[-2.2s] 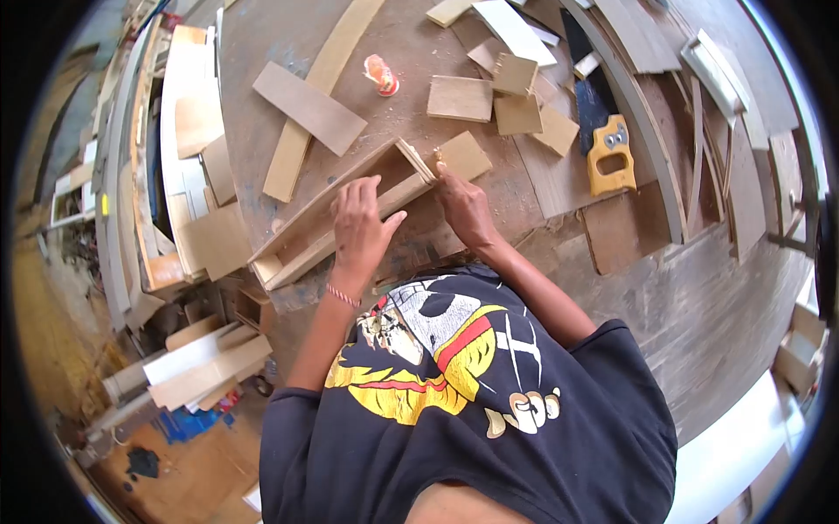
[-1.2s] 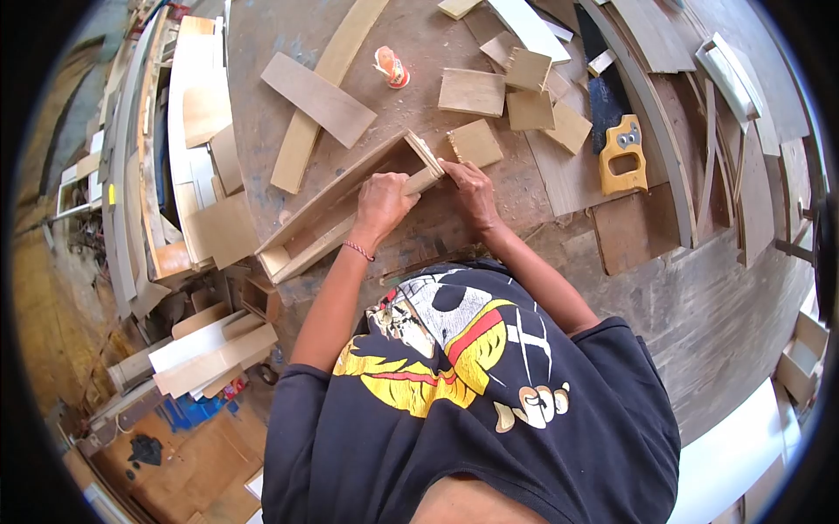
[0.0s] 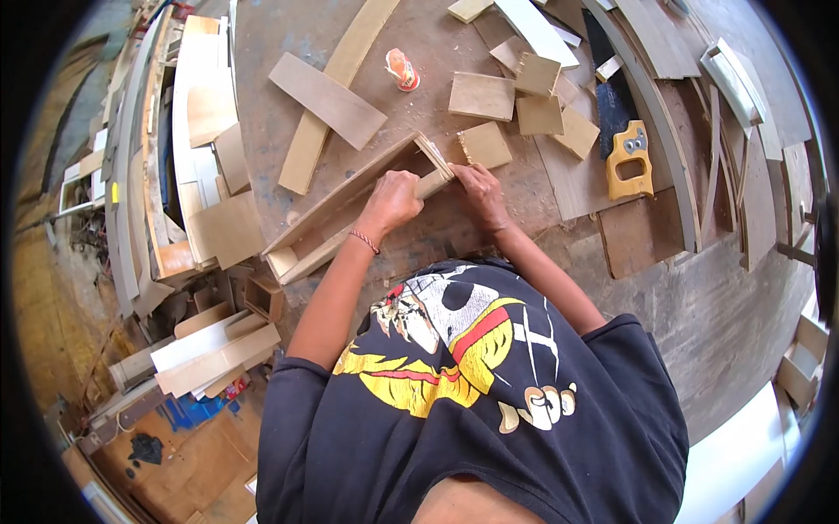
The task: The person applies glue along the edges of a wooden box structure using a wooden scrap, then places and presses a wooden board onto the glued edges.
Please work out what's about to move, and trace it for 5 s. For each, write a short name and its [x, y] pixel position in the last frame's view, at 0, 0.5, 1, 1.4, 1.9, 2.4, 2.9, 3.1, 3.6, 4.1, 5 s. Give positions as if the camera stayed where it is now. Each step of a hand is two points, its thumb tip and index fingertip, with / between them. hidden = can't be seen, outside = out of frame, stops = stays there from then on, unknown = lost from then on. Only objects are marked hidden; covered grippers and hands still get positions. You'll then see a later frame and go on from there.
long open wooden box: [355, 210] [355, 211] [355, 209] [358, 208] [356, 211] [358, 218] [358, 231] stops
left hand: [418, 200]/[412, 192] [418, 199]/[410, 192] [411, 198]/[411, 193] [419, 202]/[408, 191] [393, 156]/[391, 131] [398, 159]/[422, 137] [394, 158]/[419, 137] [396, 158]/[419, 136] [397, 158]/[421, 136] [397, 158]/[422, 137] [404, 162]/[423, 137]
right hand: [450, 186]/[449, 166] [452, 184]/[450, 166] [449, 185]/[448, 165] [445, 187]/[446, 166] [462, 187]/[455, 163] [429, 158]/[442, 144] [423, 161]/[434, 142] [424, 162]/[435, 147] stops

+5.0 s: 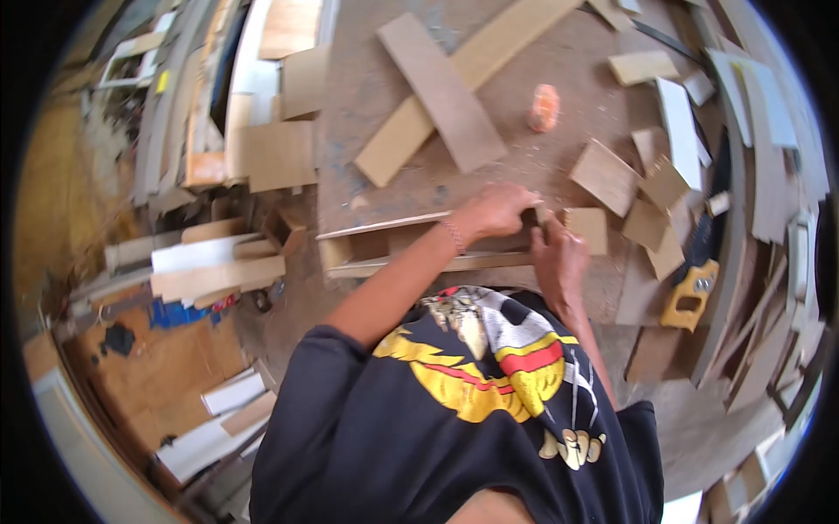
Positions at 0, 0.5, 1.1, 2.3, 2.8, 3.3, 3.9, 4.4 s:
long open wooden box: [426, 244] [435, 228] [445, 216] [464, 230] stops
left hand: [506, 214]/[534, 193] [521, 217]/[528, 155] [298, 248]/[298, 237] [338, 284]/[318, 255] [361, 298]/[346, 262] [364, 293]/[352, 259] [379, 271]/[345, 229] [361, 285]/[321, 239]
right hand: [534, 230]/[544, 221] [532, 225]/[556, 204] [488, 214]/[509, 174] [334, 248]/[340, 216] [346, 239]/[338, 219] [347, 238]/[342, 219] [358, 237]/[353, 219] [335, 246]/[341, 211]

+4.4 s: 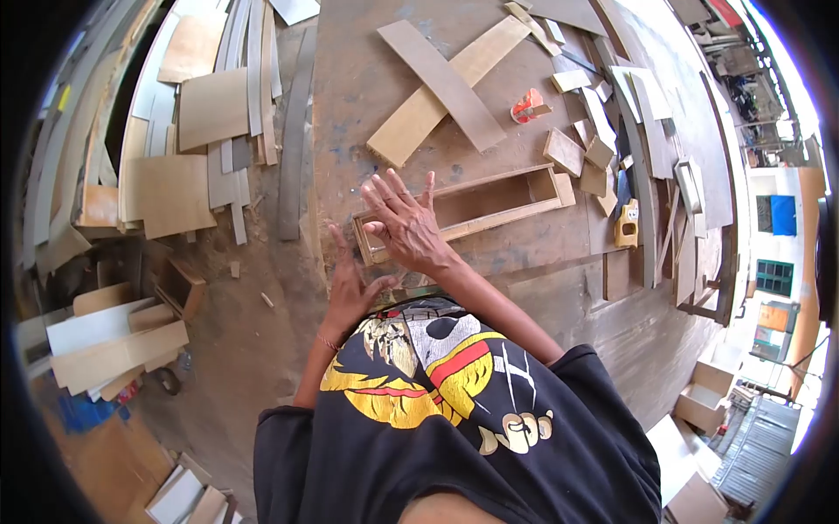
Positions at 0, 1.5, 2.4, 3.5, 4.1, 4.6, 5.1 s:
long open wooden box: [465, 210] [465, 210] [446, 206] [450, 206] [442, 195] stops
pinkish-brown plywood board: [443, 83] [443, 83] [443, 83] [443, 83] [442, 81] [434, 110] [505, 243]
left hand: [390, 274]/[336, 225] [494, 205]/[471, 165] [340, 217]/[339, 213] [386, 193]/[341, 180] [465, 119]/[455, 124] [424, 168]/[419, 145] [415, 272]/[405, 261]
right hand: [366, 226]/[366, 187] [537, 169]/[549, 153] [558, 158]/[534, 158] [553, 156]/[541, 151] [554, 148]/[555, 147] [578, 135]/[565, 121] [582, 190]/[576, 174]

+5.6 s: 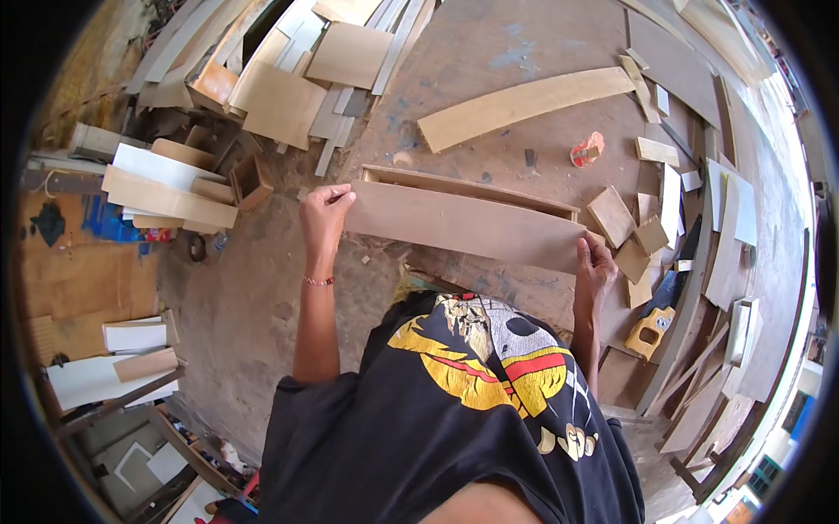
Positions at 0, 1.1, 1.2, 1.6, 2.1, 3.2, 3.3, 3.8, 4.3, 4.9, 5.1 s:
pinkish-brown plywood board: [465, 225] [474, 213] [474, 212] [477, 214] [476, 213] [478, 205] [477, 204] stops
right hand: [581, 240]/[587, 232] [577, 230]/[585, 219] [579, 231]/[587, 219] [582, 238]/[587, 229] [576, 239]/[581, 228] [574, 246]/[584, 237] [566, 249]/[580, 236] [568, 244]/[583, 231] [571, 239]/[582, 229] [565, 245]/[583, 228] [564, 245]/[583, 229]

